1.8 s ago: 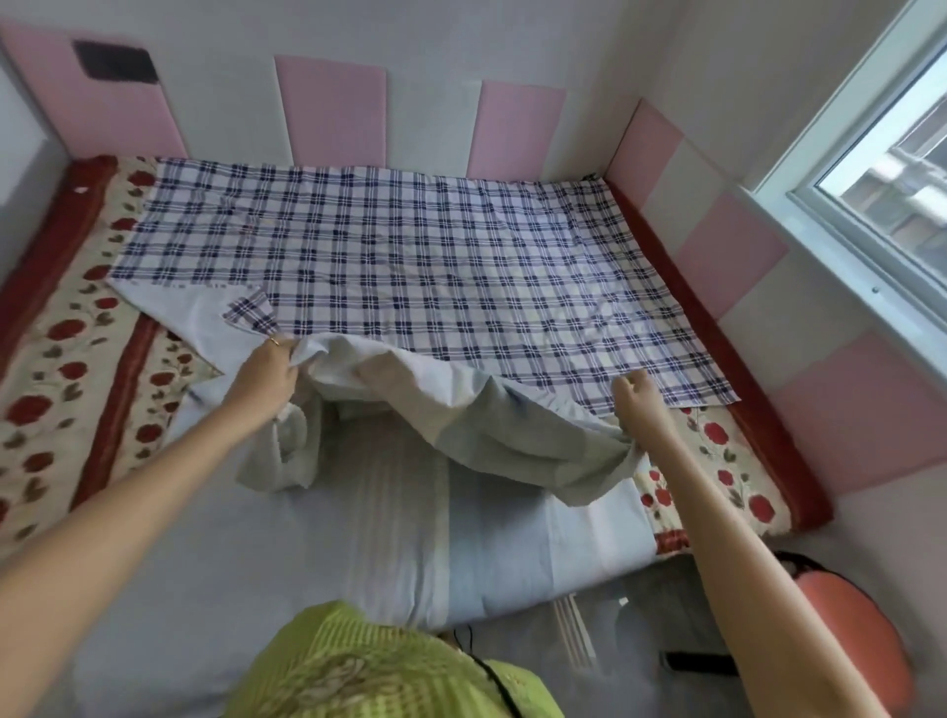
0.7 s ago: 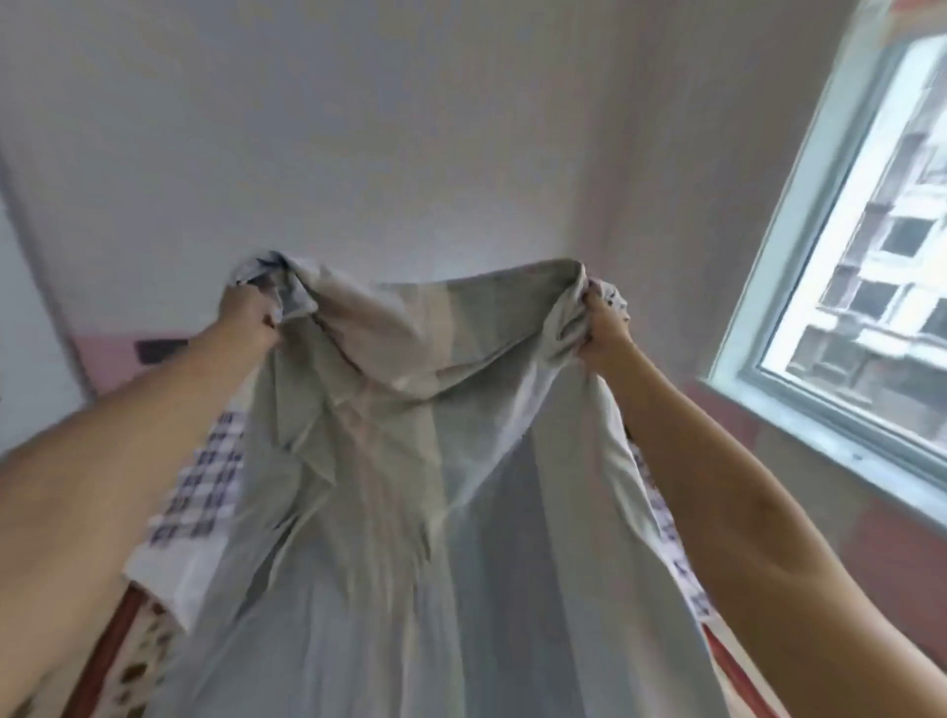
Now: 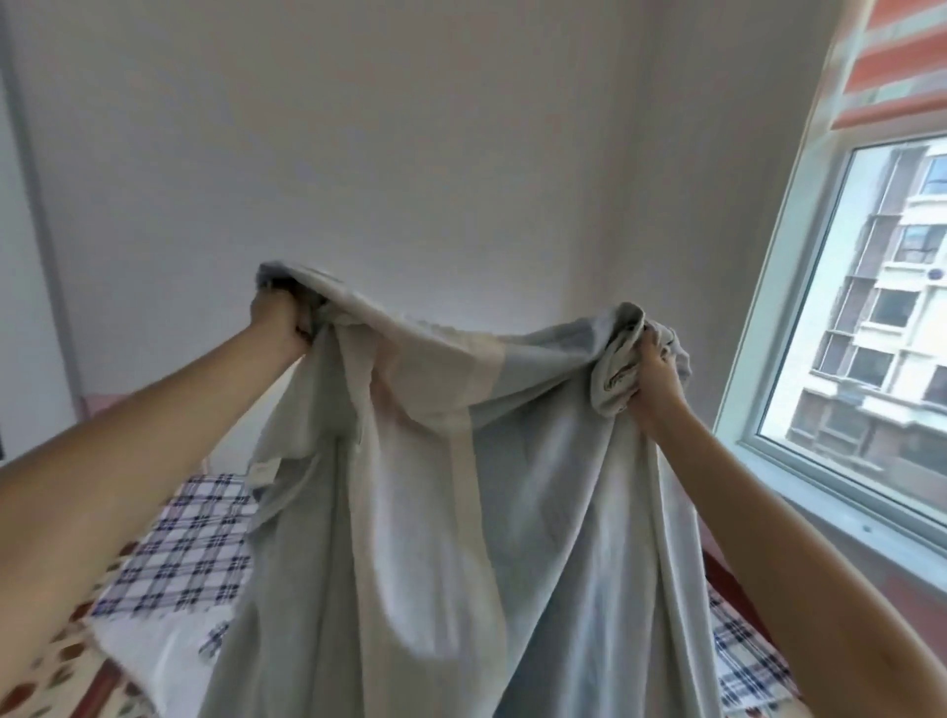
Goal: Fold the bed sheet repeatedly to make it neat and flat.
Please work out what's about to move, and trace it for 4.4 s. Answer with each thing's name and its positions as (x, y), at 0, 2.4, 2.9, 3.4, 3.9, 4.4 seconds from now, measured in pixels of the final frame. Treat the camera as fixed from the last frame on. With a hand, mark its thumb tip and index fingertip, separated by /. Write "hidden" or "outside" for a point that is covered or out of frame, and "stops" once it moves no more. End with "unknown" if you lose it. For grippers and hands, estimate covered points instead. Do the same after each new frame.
light grey striped bed sheet: (466, 518) hidden hidden (431, 411) (460, 695) outside

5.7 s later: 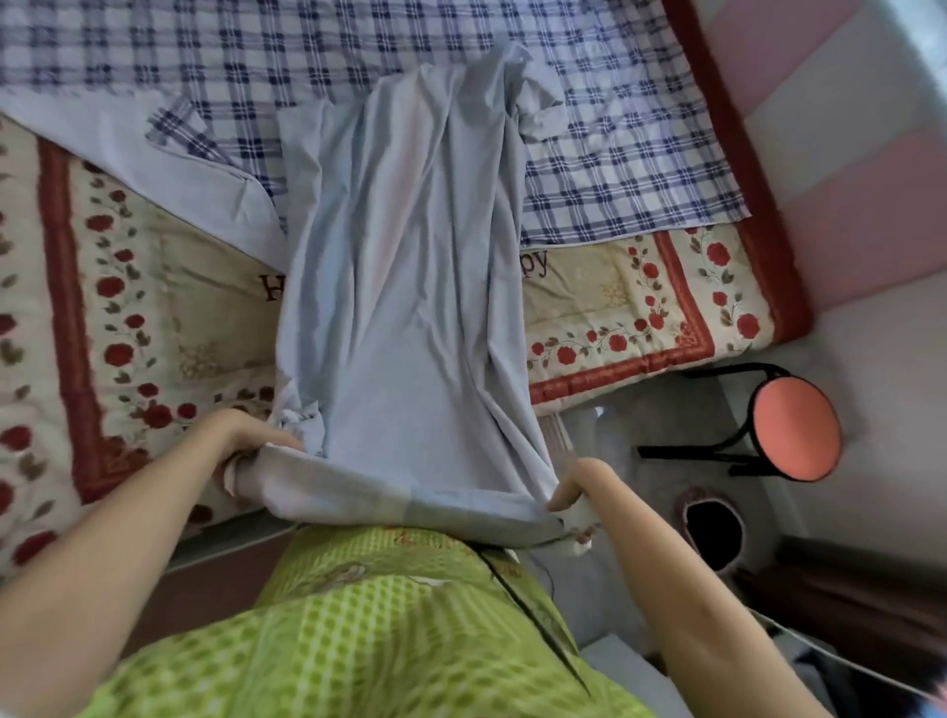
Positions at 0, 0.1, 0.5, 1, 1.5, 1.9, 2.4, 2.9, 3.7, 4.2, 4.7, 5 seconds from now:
light grey striped bed sheet: (408, 305) (405, 311) (394, 216) (394, 220) (395, 237) (381, 244) (371, 244) (371, 247) (373, 271) (381, 279) stops

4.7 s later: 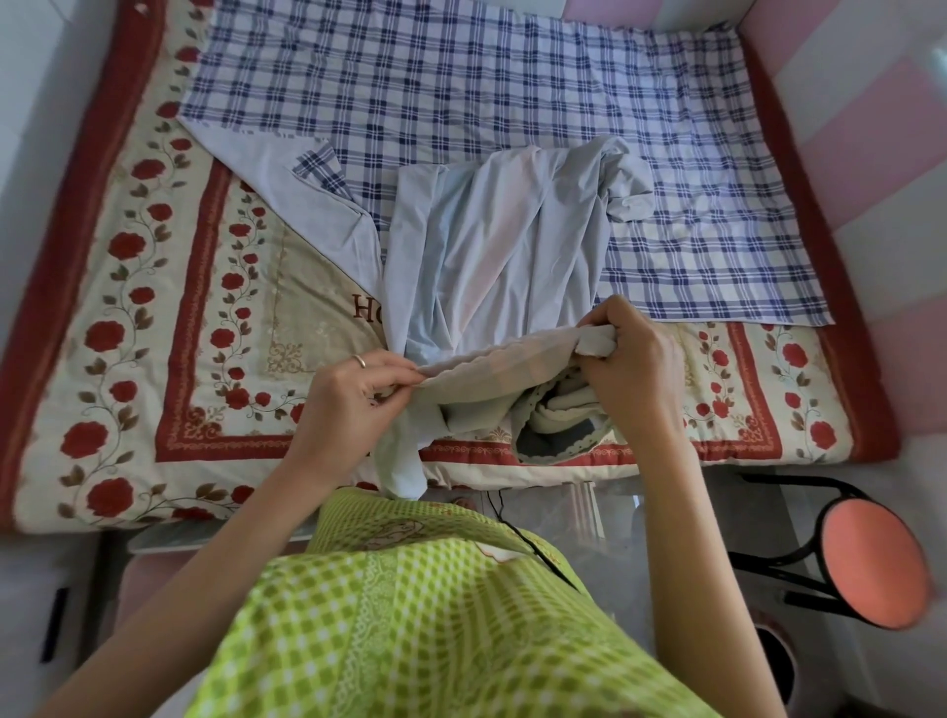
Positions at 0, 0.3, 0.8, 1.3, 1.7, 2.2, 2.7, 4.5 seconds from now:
left hand: (415, 387)/(427, 372) (409, 376)/(423, 365) (412, 387)/(422, 370) (398, 356)/(403, 348) (408, 347)/(406, 343) (418, 318)/(420, 311) (370, 354)/(383, 368) unknown
right hand: (587, 348)/(589, 336) (593, 343)/(596, 336) (598, 337)/(603, 327) (604, 362)/(616, 346) (607, 347)/(625, 340) (615, 333)/(635, 335) (599, 469)/(611, 463) unknown

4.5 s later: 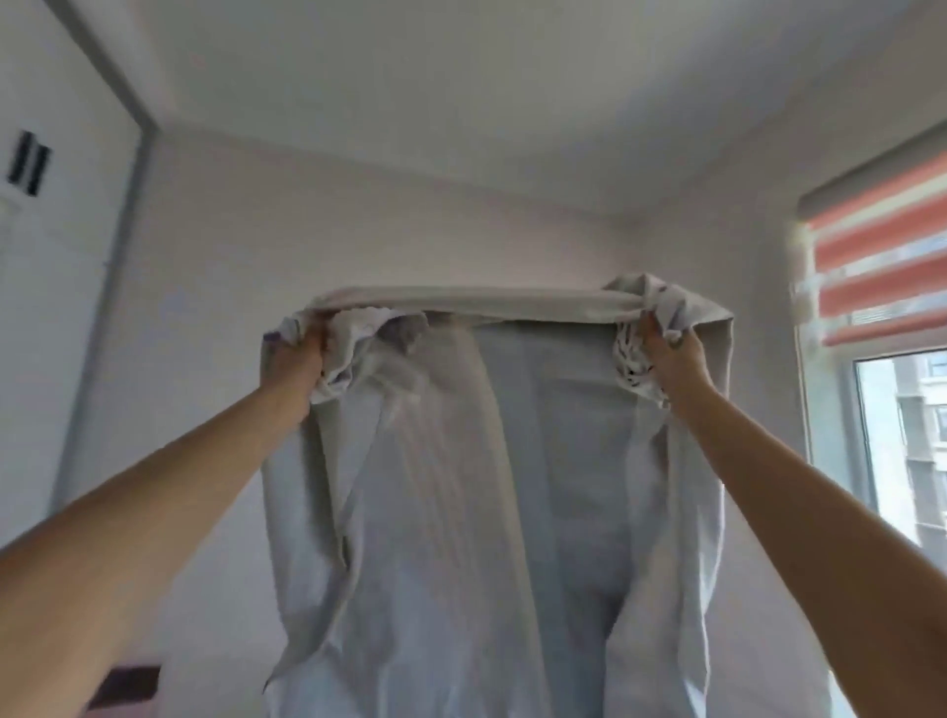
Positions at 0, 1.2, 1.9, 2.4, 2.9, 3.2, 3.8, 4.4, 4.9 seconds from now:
light grey striped bed sheet: (496, 496) outside hidden hidden hidden hidden hidden hidden outside
left hand: (312, 325)/(321, 350) outside unknown
right hand: (643, 314)/(647, 323) outside unknown

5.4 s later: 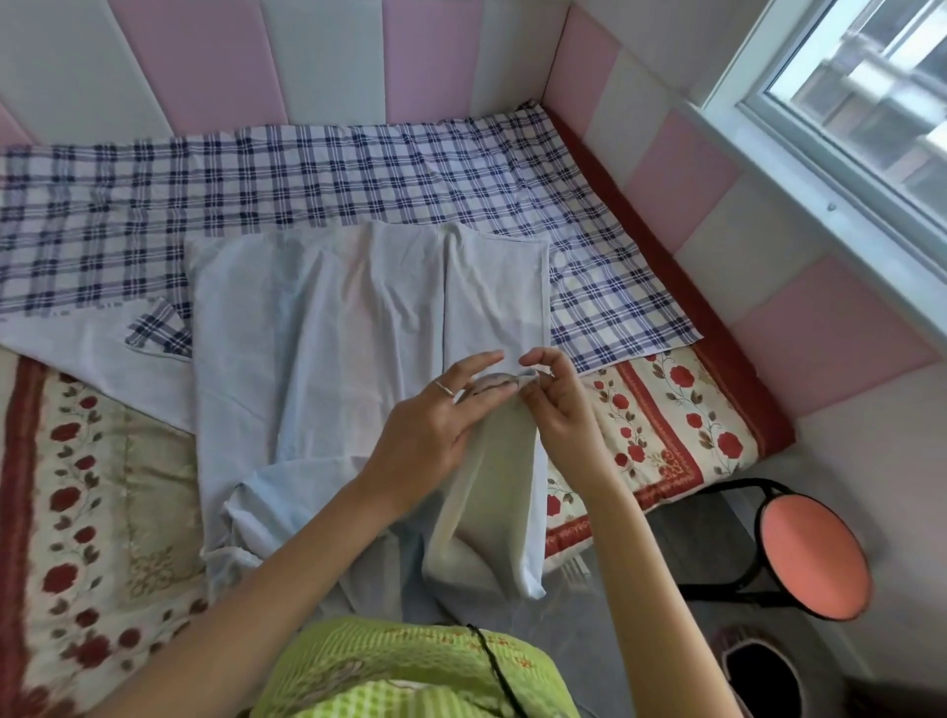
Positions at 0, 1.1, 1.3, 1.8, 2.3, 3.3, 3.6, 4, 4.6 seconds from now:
light grey striped bed sheet: (363, 415) (378, 417) (375, 423) (371, 449) (362, 482) (321, 472) (328, 490) (346, 490) (336, 522)
left hand: (472, 403)/(520, 376) (493, 410)/(522, 408) (484, 421)/(529, 393) (506, 453)/(524, 420) (505, 466)/(491, 443) (338, 521)/(348, 522) (321, 562)/(333, 562) (327, 554)/(346, 543) (267, 583)/(269, 585)
right hand: (522, 383)/(520, 366) (526, 414)/(524, 417) (538, 414)/(535, 422) (533, 433)/(538, 434) (528, 444)/(528, 447) (357, 560)/(378, 451) (371, 580)/(369, 552) (387, 542)/(375, 535) (454, 500)/(444, 506)

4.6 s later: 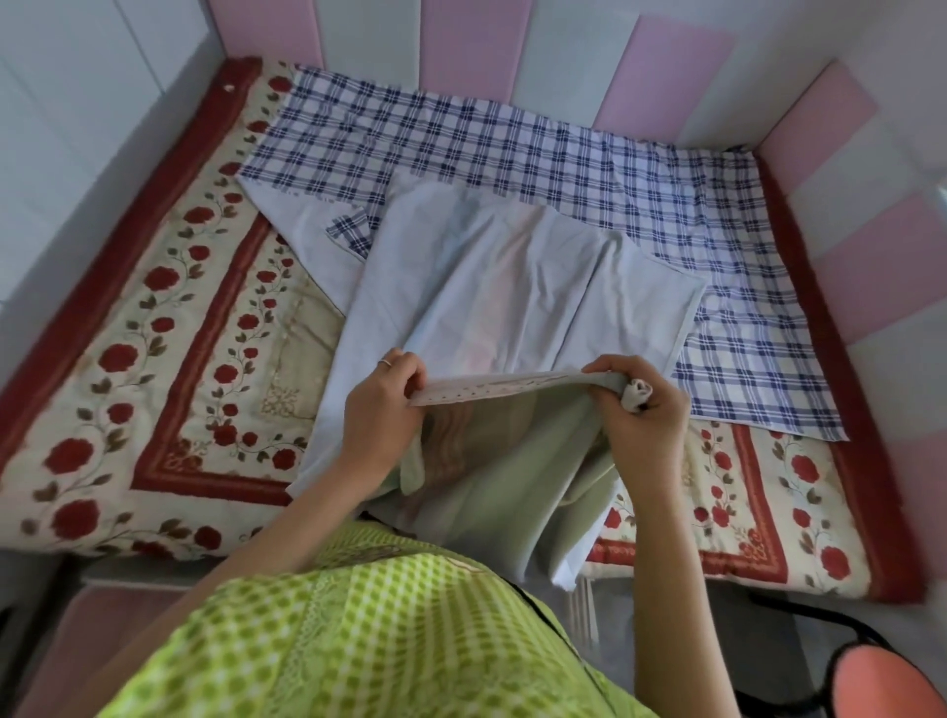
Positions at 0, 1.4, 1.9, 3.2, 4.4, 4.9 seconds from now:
light grey striped bed sheet: (488, 363) (505, 373) (503, 377) (490, 371) (495, 382) (500, 391)
left hand: (410, 396)/(417, 391) (419, 378)/(441, 377) (410, 402)/(451, 386) (511, 467)/(515, 412) (402, 405)/(409, 395) (394, 390)/(390, 378)
right hand: (589, 385)/(590, 372) (630, 411)/(628, 405) (631, 401)/(629, 389) (627, 405)/(601, 373) (640, 315)/(633, 311) (721, 305)/(702, 303)

